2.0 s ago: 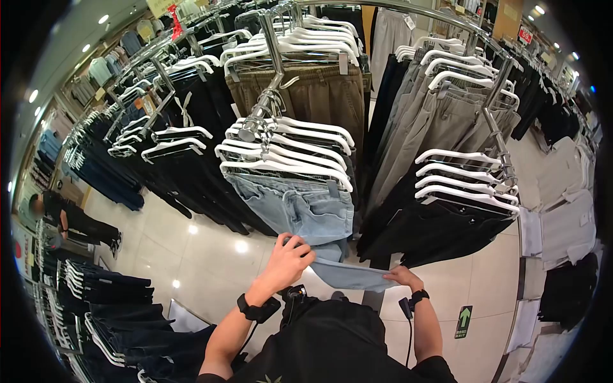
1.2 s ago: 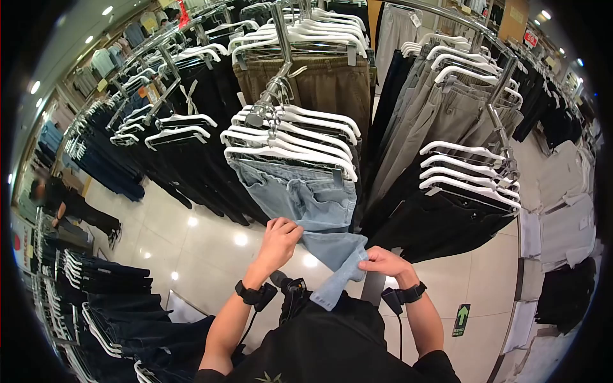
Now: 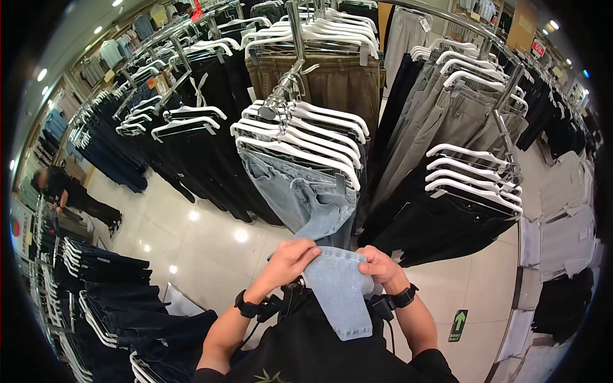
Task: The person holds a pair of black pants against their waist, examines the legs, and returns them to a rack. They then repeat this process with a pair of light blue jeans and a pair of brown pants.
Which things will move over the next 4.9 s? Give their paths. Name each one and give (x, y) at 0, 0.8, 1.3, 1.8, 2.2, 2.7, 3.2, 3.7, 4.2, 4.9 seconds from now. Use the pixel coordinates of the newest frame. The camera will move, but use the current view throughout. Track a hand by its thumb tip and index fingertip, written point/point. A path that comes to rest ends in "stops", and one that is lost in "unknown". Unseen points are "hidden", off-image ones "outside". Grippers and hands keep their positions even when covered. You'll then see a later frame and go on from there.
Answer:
left hand: (319, 252)/(314, 250) (308, 240)/(303, 242) (302, 254)/(299, 258) (287, 259)/(293, 272) (299, 259)/(298, 265) (295, 266)/(293, 264) (276, 238)/(285, 239) (299, 245)/(304, 242) (312, 248)/(321, 247) (307, 238)/(320, 239)
right hand: (357, 269)/(351, 277) (387, 260)/(367, 262) (381, 265)/(356, 267) (382, 269)/(358, 271) (390, 266)/(361, 265) (396, 263)/(369, 261) (381, 274)/(362, 275) (348, 280)/(317, 278) (346, 288)/(321, 286) (361, 279)/(323, 271)

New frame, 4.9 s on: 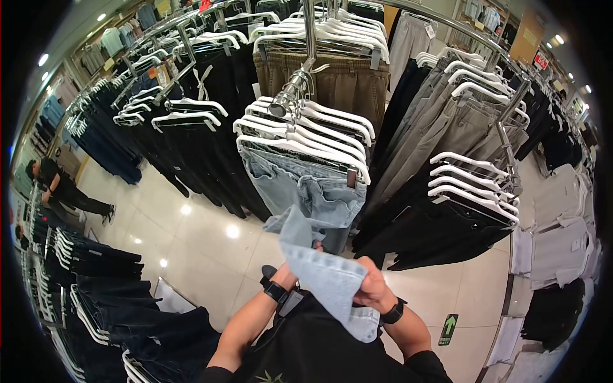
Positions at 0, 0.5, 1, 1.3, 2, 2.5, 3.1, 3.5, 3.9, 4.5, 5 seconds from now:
light blue jeans on a white hanger: (306, 213) (308, 216) (312, 203) (312, 202) (323, 208) (319, 212) (316, 206) (319, 210) (313, 209) (300, 203) (297, 203)
left hand: (309, 239)/(323, 241) (301, 234)/(293, 224) (313, 259)/(310, 242) (309, 272)/(306, 272) (312, 281)/(306, 261) (294, 258)/(289, 252) (294, 252)/(289, 253) (306, 268)/(307, 263) (304, 263)/(308, 259) (303, 261)/(302, 255) (282, 244)/(283, 235)
right hand: (371, 283)/(333, 274) (379, 269)/(373, 273) (344, 248)/(340, 236) (320, 261)/(337, 222) (354, 262)/(356, 244) (345, 262)/(346, 246) (342, 258)/(346, 246) (341, 264)/(340, 259) (353, 177)/(356, 161) (322, 157)/(333, 153) (335, 182)/(344, 177)

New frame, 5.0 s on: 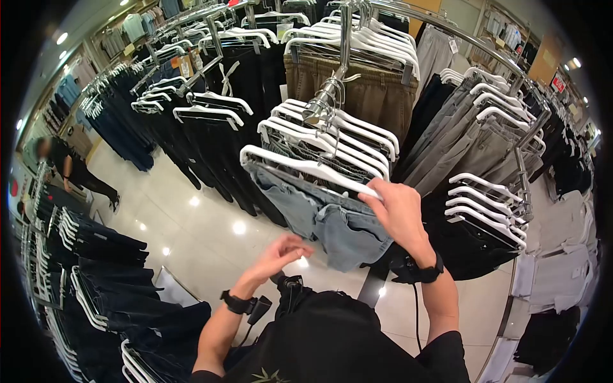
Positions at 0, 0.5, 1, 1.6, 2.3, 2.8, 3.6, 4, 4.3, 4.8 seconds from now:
light blue jeans on a white hanger: (324, 213) (306, 244) (299, 293) (280, 298) (274, 282) (272, 282) (279, 284) (253, 257) (246, 236) (186, 191)
left hand: (302, 251)/(303, 242) (290, 209)/(289, 207) (264, 316)/(258, 286) (226, 334)/(221, 320) (220, 310)/(213, 304) (219, 312)/(212, 305) (231, 311)/(233, 307) (192, 275)/(206, 265) (156, 257)/(180, 249) (132, 240)/(160, 227)
right hand: (364, 196)/(372, 192) (320, 278)/(323, 246) (361, 260)/(372, 216) (330, 337)/(323, 327) (313, 338)/(307, 330) (313, 338)/(307, 330) (304, 325)/(307, 315) (300, 289)/(308, 280) (317, 207)/(311, 171) (198, 268)/(208, 162)

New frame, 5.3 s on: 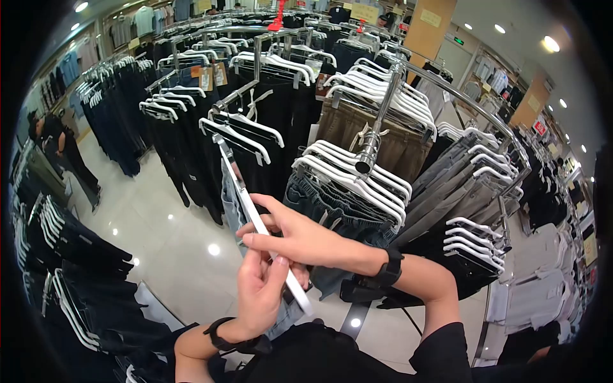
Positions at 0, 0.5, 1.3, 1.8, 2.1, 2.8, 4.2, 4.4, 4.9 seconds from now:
light blue jeans on a white hanger: (244, 215) (281, 236) (354, 198) (396, 208) (404, 215) (378, 242) (321, 235) (322, 233) (328, 231)
left hand: (283, 255)/(284, 230) (287, 260)/(290, 232) (284, 237)/(282, 221) (268, 268)/(270, 262) (249, 285)/(250, 281) (230, 291)/(226, 291) (239, 279)/(236, 279) (247, 271)/(245, 271) (283, 250)/(277, 250)
right hand: (252, 239)/(252, 198) (299, 204)/(297, 203) (467, 125)/(469, 121) (538, 150)/(537, 151) (550, 172)/(548, 175) (490, 229)/(494, 231) (358, 201)/(367, 201) (361, 204)/(371, 204) (289, 276)/(298, 265)

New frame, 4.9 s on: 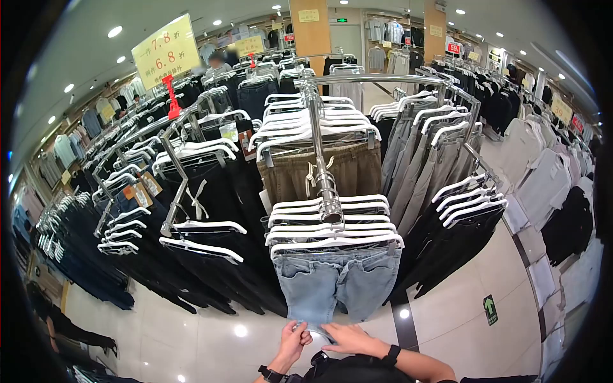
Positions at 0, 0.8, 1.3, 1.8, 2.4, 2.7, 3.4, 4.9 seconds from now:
brown drawstring pants on a white hanger: (324, 175) (324, 175) (330, 175) (357, 175) (390, 176) (426, 199) (480, 251) (503, 209)
left hand: (307, 324)/(301, 327) (323, 332)/(322, 335) (309, 333)/(307, 337) unknown
right hand: (327, 341)/(328, 327) (387, 274)/(388, 273) (361, 130)/(363, 121) unknown

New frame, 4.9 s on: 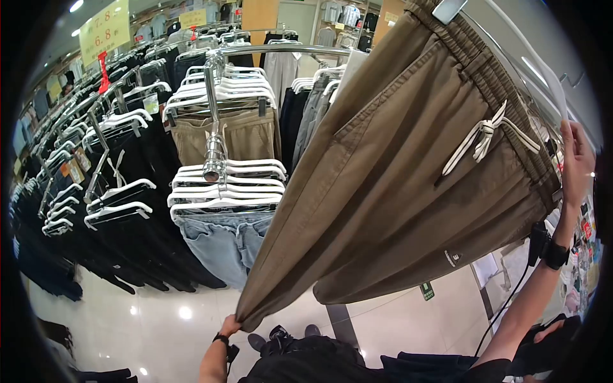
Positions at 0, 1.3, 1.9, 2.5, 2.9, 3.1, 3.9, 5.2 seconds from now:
brown drawstring pants on a white hanger: (412, 177) (369, 191) (317, 258) (261, 295) (259, 294) (255, 295) (281, 293) (282, 299)
left hand: (243, 323)/(242, 317) (228, 328)/(227, 321) (253, 299)/(266, 277) (246, 276)/(267, 274) (254, 286)/(267, 284) (262, 284)/(264, 282) (248, 291)/(252, 290) (245, 308)/(240, 319)
right hand: (564, 126)/(563, 123) (499, 125)/(504, 126) (399, 188)/(407, 174) (296, 281)/(285, 258) (284, 273)/(268, 263) (264, 271)/(264, 266) (287, 249)/(288, 247) (282, 258)/(288, 250)

